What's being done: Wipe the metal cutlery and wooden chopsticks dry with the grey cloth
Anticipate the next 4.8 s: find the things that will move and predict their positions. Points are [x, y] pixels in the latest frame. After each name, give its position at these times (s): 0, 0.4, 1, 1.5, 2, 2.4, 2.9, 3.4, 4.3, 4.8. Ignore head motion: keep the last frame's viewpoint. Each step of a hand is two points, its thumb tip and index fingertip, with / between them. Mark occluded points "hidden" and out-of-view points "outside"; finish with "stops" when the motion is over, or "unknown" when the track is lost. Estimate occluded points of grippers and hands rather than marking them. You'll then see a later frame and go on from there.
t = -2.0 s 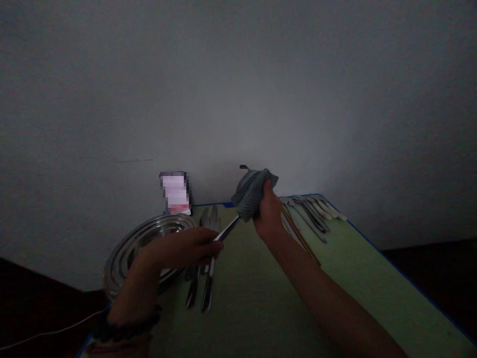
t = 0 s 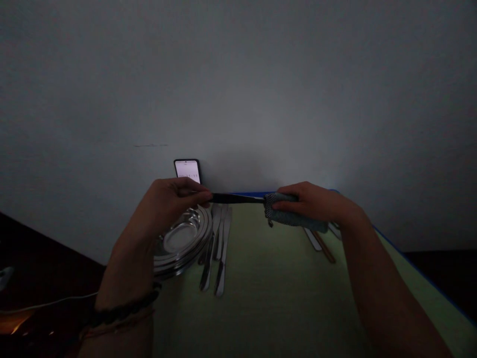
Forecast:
grey cloth: [287, 212] [268, 212] [274, 213] [288, 205] [277, 219] [274, 220] [284, 175] [311, 171] [278, 179] [254, 185]
metal table knife: [252, 199] [255, 203] [258, 202] [248, 191] [269, 207] [261, 210] [289, 180] [290, 204] [271, 199] [257, 185]
left hand: [214, 195]/[210, 196] [222, 199]/[219, 206] [232, 197]/[228, 205] [205, 186]/[206, 190] [242, 196]/[238, 203] [230, 200]/[227, 208] [251, 215]/[247, 222] [281, 224]/[262, 239] unknown
right hand: [272, 207]/[277, 211] [255, 207]/[258, 210] [258, 205]/[261, 209] [273, 197]/[277, 202] [257, 208]/[260, 212] [253, 213]/[259, 216] [292, 152]/[280, 159] [328, 151]/[316, 152] [297, 164]/[281, 167] [267, 173]/[254, 184]

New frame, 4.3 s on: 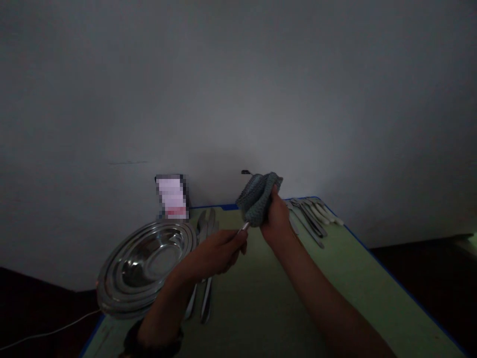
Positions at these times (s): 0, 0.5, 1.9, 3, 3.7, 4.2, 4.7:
grey cloth: [258, 197] [234, 206] [248, 203] [266, 196] [236, 209] [254, 201] [245, 207]
metal table knife: [252, 217] [237, 205] [240, 226] [247, 222] [238, 217] [238, 225] [237, 224]
right hand: [273, 183]/[260, 185] [246, 193]/[235, 204] [259, 190]/[250, 189] [281, 184]/[269, 179] [246, 198]/[238, 196] [272, 188]/[262, 184] [260, 193]/[249, 193]

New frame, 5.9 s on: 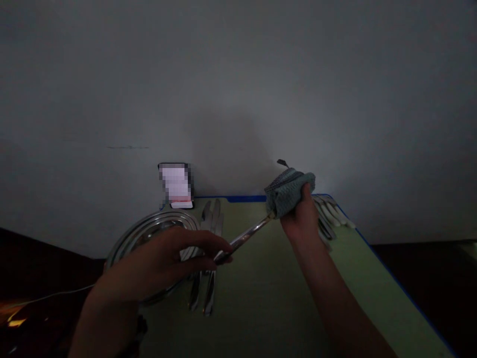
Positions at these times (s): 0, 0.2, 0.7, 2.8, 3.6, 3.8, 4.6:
grey cloth: [288, 192] [278, 194] [251, 197] hidden [258, 203] [279, 197] [252, 209]
metal table knife: [262, 224] [262, 218] [264, 198] [257, 206] [249, 219] [254, 224] [255, 216]
left hand: [215, 266]/[227, 253] [226, 248]/[226, 241] [228, 229]/[229, 239] [238, 228]/[240, 234] [240, 238]/[234, 253] [239, 243]/[234, 258] [238, 240]/[240, 251]
right hand: [308, 181]/[294, 176] [297, 183]/[284, 179] [247, 204]/[252, 185] unknown

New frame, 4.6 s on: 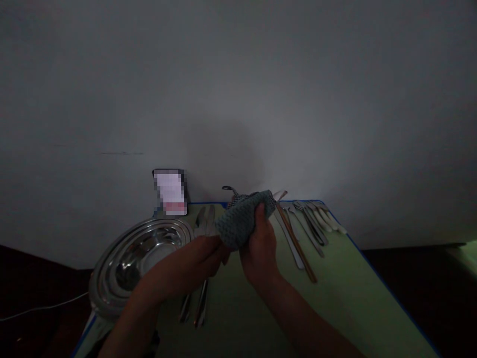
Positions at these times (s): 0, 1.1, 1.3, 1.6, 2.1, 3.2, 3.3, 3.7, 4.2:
grey cloth: [243, 218] [288, 208] [261, 215] [243, 220] [267, 206] [257, 197] [264, 196] [228, 207] [257, 198]
metal table knife: [246, 225] [257, 231] [251, 227] [249, 219] [239, 224] [239, 222] [245, 224] [232, 219] [239, 228]
left hand: [229, 249]/[231, 259] [227, 264]/[228, 264] [233, 261]/[231, 264] [234, 260]/[228, 263] [210, 246]/[206, 250] [231, 244]/[221, 248] [236, 246]/[225, 252] [222, 240]/[211, 244] [229, 254]/[218, 262]
right hand: [262, 204]/[243, 203] [301, 185]/[291, 187] [282, 192]/[266, 192] [263, 200]/[244, 199] [287, 191]/[277, 191] [273, 181]/[258, 177] [281, 181]/[265, 175] [246, 193]/[229, 196] [276, 183]/[259, 180]

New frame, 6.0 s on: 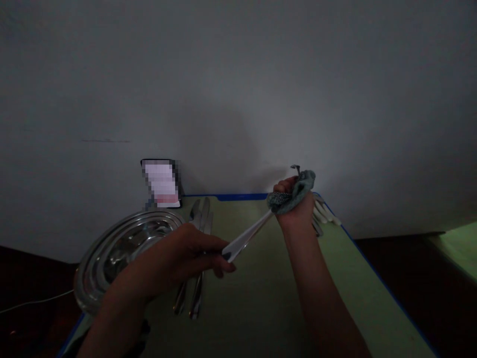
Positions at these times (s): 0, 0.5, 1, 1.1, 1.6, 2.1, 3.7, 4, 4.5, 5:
grey cloth: [292, 195] [250, 208] [251, 201] [251, 205] [253, 237] [242, 245] [242, 251] stops
metal table knife: [264, 219] [253, 196] [250, 171] [240, 172] [190, 205] [193, 208] hidden [287, 228] [288, 229] [280, 222]
left hand: [231, 265]/[235, 277] [230, 240]/[231, 256] [200, 211]/[204, 210] [193, 198]/[196, 193] [175, 188]/[176, 185] [197, 201]/[200, 198] unknown
right hand: [302, 174]/[299, 185] [265, 186]/[248, 197] [254, 179]/[244, 195] [245, 185]/[240, 201] [233, 229]/[231, 234] [223, 235]/[225, 244] [302, 232]/[296, 224] [302, 231]/[297, 224] [300, 233]/[295, 227] [286, 244]/[280, 236]

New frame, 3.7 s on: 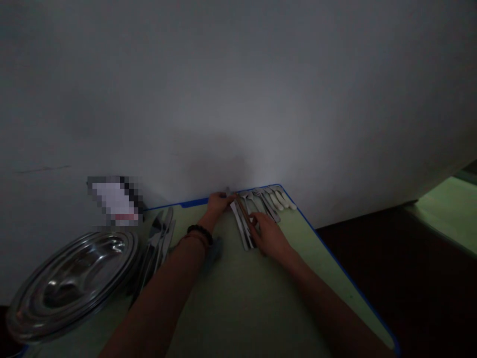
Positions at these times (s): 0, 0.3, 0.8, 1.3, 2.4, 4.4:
grey cloth: [214, 253] [214, 253] [214, 253] [214, 253] [220, 239] [220, 239]
metal table knife: hidden [240, 225] [242, 226] [229, 226] stops
metal table knife: [163, 253] [163, 253] [163, 253] hidden [164, 250] [170, 271]
right hand: [252, 226]/[248, 219] [253, 225]/[251, 219] [252, 227]/[250, 223] [235, 240]/[232, 234] [217, 255]/[217, 244] [217, 258]/[211, 248]

